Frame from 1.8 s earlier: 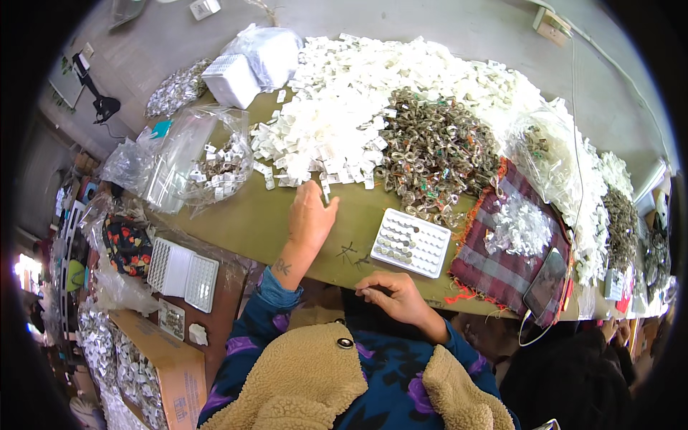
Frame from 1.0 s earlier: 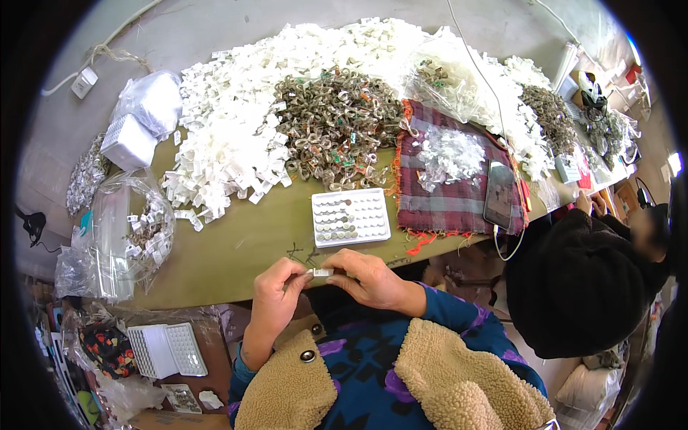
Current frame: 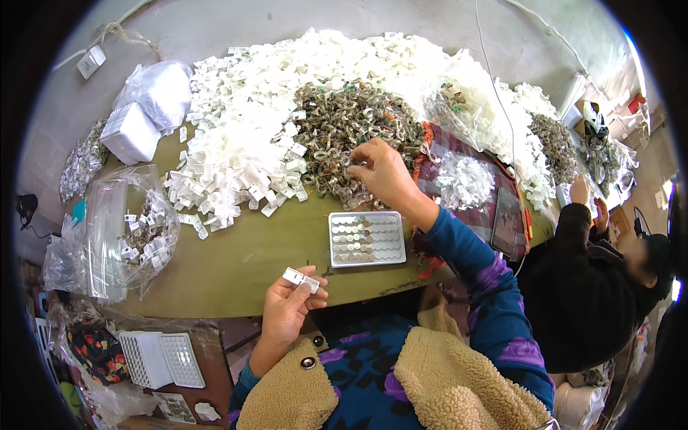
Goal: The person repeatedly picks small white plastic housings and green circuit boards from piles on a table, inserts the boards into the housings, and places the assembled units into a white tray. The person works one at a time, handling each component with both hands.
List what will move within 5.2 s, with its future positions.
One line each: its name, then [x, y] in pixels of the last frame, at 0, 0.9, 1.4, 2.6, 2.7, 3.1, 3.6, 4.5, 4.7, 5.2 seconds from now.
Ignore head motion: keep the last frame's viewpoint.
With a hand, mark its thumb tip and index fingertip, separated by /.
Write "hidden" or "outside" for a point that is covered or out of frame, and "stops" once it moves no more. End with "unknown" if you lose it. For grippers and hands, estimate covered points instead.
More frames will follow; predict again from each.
white plastic hinged housing: [301, 281] [275, 268] [276, 299] [284, 279] [279, 285] [274, 289] [279, 293] [296, 271] [289, 264] [303, 259]
green circuit board with coiled wire: [353, 164] [302, 186] [290, 293] [296, 279] [290, 283] [289, 289] [296, 291] [302, 281] [311, 275] [321, 268]
left hand: [307, 284]/[312, 269] [278, 273]/[280, 258] [293, 301]/[283, 287] [292, 288]/[288, 279] [294, 292]/[283, 283] [281, 293]/[273, 290] [292, 296]/[278, 290] [298, 287]/[298, 275] [287, 275]/[293, 268] [299, 269]/[305, 259]
right hand: [352, 170]/[355, 157] [303, 192]/[295, 182] [297, 293]/[297, 292] [302, 295]/[297, 285] [302, 296]/[296, 285] [316, 300]/[305, 286] [306, 296]/[309, 291] [313, 292]/[307, 283] [372, 238]/[371, 233] [369, 225]/[372, 217]

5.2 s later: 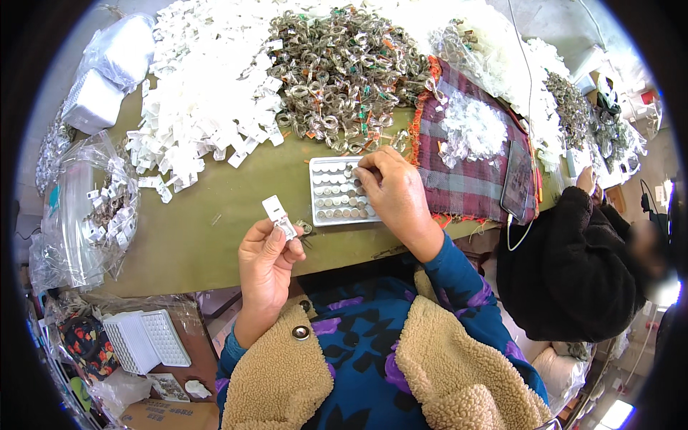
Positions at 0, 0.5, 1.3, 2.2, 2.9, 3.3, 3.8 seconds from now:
white plastic hinged housing: [279, 217] [281, 220] [287, 227] [310, 224] [363, 240] [350, 247] [278, 227]
green circuit board with coiled wire: [301, 228] [303, 230] [305, 246] hidden [387, 263] [383, 269] [313, 247]
silver button battery: hidden [349, 169] [289, 238] hidden hidden hidden hidden
left hand: [274, 230]/[282, 217] [277, 233]/[284, 222] [281, 244]/[290, 230] [303, 236]/[311, 235] [364, 243]/[365, 235] [349, 255]/[358, 245] [277, 232]/[285, 224]
right hand: [361, 172]/[364, 164] [370, 190]/[352, 174] [311, 249]/[293, 236] [337, 267]/[332, 240] [508, 200]/[535, 178] [414, 203]/[415, 190] [352, 165]/[351, 161]

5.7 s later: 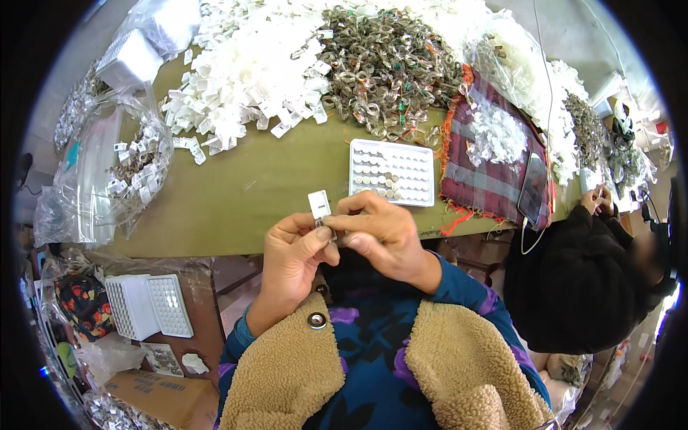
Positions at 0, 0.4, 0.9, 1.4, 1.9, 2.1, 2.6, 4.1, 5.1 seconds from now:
white plastic hinged housing: [320, 210] [345, 215] [405, 219] [437, 227] [464, 234] [474, 238] [412, 244] [298, 183] [363, 226]
green circuit board with coiled wire: hidden hidden hidden hidden [473, 234] [483, 238] [420, 228] [319, 183] [376, 226]
left hand: [320, 227]/[328, 216] [347, 232]/[354, 225] [371, 209]/[383, 212] [405, 207]/[411, 216] [465, 224]/[459, 222] [476, 229]/[468, 227] [408, 241]/[408, 228] [283, 175]/[300, 169] [352, 217]/[365, 215]
right hand: [341, 238]/[333, 216] [347, 220]/[355, 215] [428, 261]/[434, 239] [466, 252]/[475, 239] [540, 233]/[551, 198] [542, 206]/[562, 190] [461, 195]/[460, 183] [476, 172]/[477, 167] [476, 175]/[479, 172]

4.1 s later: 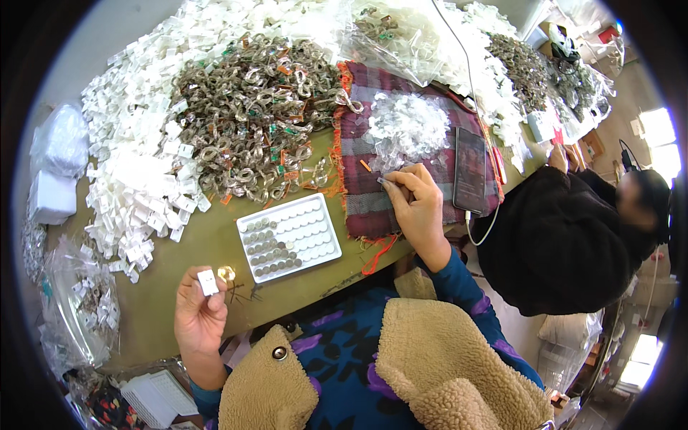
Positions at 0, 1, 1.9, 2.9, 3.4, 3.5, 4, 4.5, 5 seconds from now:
white plastic hinged housing: [208, 283] [281, 297] [308, 295] [308, 300] [300, 305] [293, 306] [225, 302] [256, 310] [291, 317]
green circuit board with coiled wire: [226, 274] [294, 291] hidden hidden hidden hidden hidden hidden hidden
white plastic hinged housing: hidden hidden hidden hidden hidden hidden hidden [212, 275] [282, 297]
small clear plastic tab: [381, 181] [385, 182] [316, 287] hidden hidden hidden hidden hidden hidden
left hand: [191, 284]/[205, 268] [266, 294]/[280, 284] [290, 293]/[302, 279] [298, 303]/[304, 295] [290, 303]/[296, 294] [283, 303]/[290, 295] [212, 296]/[223, 288] [221, 285]/[231, 279] [278, 308]/[294, 297]
right hand: [391, 183]/[391, 178] [392, 187]/[394, 183] [328, 275]/[321, 273] [326, 314]/[292, 305] [310, 303]/[308, 302] [302, 306]/[300, 305] [215, 201]/[219, 203] [245, 304]/[241, 291] [459, 225]/[462, 196]

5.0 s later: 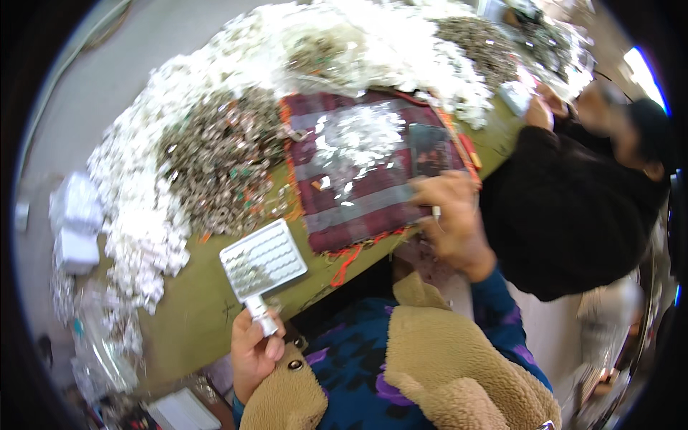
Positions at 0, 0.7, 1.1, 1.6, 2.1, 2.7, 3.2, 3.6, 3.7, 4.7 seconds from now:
white plastic hinged housing: [269, 329] [257, 334] [246, 332] [244, 327] hidden hidden hidden hidden hidden hidden
white plastic hinged housing: [259, 312] [263, 319] [253, 321] [247, 318] [225, 306] [215, 245] [224, 195] [198, 224] [202, 228] [261, 245]
green circuit board with coiled wire: hidden hidden hidden hidden [252, 179] [269, 170] [276, 172] [283, 171] [283, 175] [293, 256]
left hand: [254, 321]/[271, 311] [263, 329]/[273, 315] [251, 330]/[261, 316] [243, 326]/[255, 314] [218, 313]/[232, 301] [210, 252]/[225, 244] [221, 200]/[232, 196] [192, 229]/[207, 219] [195, 233]/[211, 222] [272, 252]/[269, 239]
right hand: [419, 223]/[412, 193] [273, 251]/[266, 245] [270, 237]/[264, 232] [265, 211]/[259, 202] [264, 181]/[259, 172] [271, 169]/[269, 172] [280, 161]/[277, 163] [283, 171]/[291, 170] [279, 172]/[290, 173] [305, 257]/[308, 255]

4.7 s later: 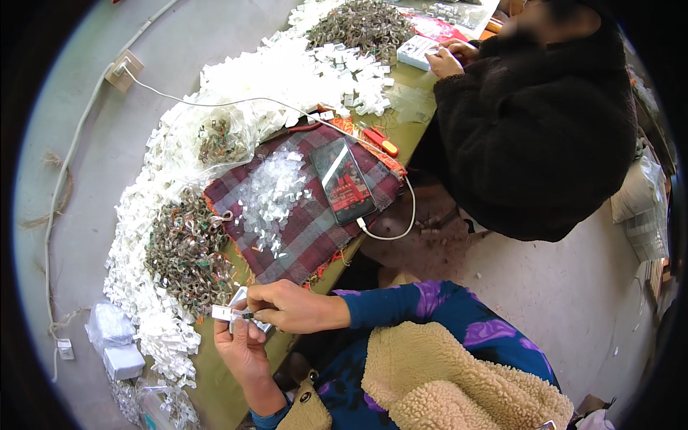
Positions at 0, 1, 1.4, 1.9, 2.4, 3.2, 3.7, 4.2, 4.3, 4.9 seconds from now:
white plastic hinged housing: hidden [236, 352] [236, 356] hidden hidden [240, 379] [240, 383] [242, 386] [246, 381] [260, 375]
white plastic hinged housing: [227, 314] [235, 337] [236, 344] [249, 337] [241, 353] [240, 368] [244, 370] [241, 375] [244, 368] [252, 359]
green circuit board with coiled wire: [248, 315] [245, 333] [252, 333] [258, 333] [253, 356] [252, 361] [251, 363] [258, 365] stops
left hand: [235, 317]/[232, 307] [247, 340]/[238, 336] [243, 344]/[232, 339] [254, 343]/[249, 331] [246, 360]/[248, 350] [245, 369]/[244, 362] [247, 370]/[242, 366] [245, 378]/[244, 367] [243, 377]/[247, 361] [262, 367]/[263, 357]
right hand: [258, 313]/[261, 310] [258, 342]/[260, 340] [255, 333]/[259, 333] [263, 331]/[265, 330] [256, 362]/[249, 353] [262, 350]/[253, 354] [262, 362]/[254, 360] [266, 366]/[268, 362] [266, 367]/[265, 360] [266, 367]/[259, 365]

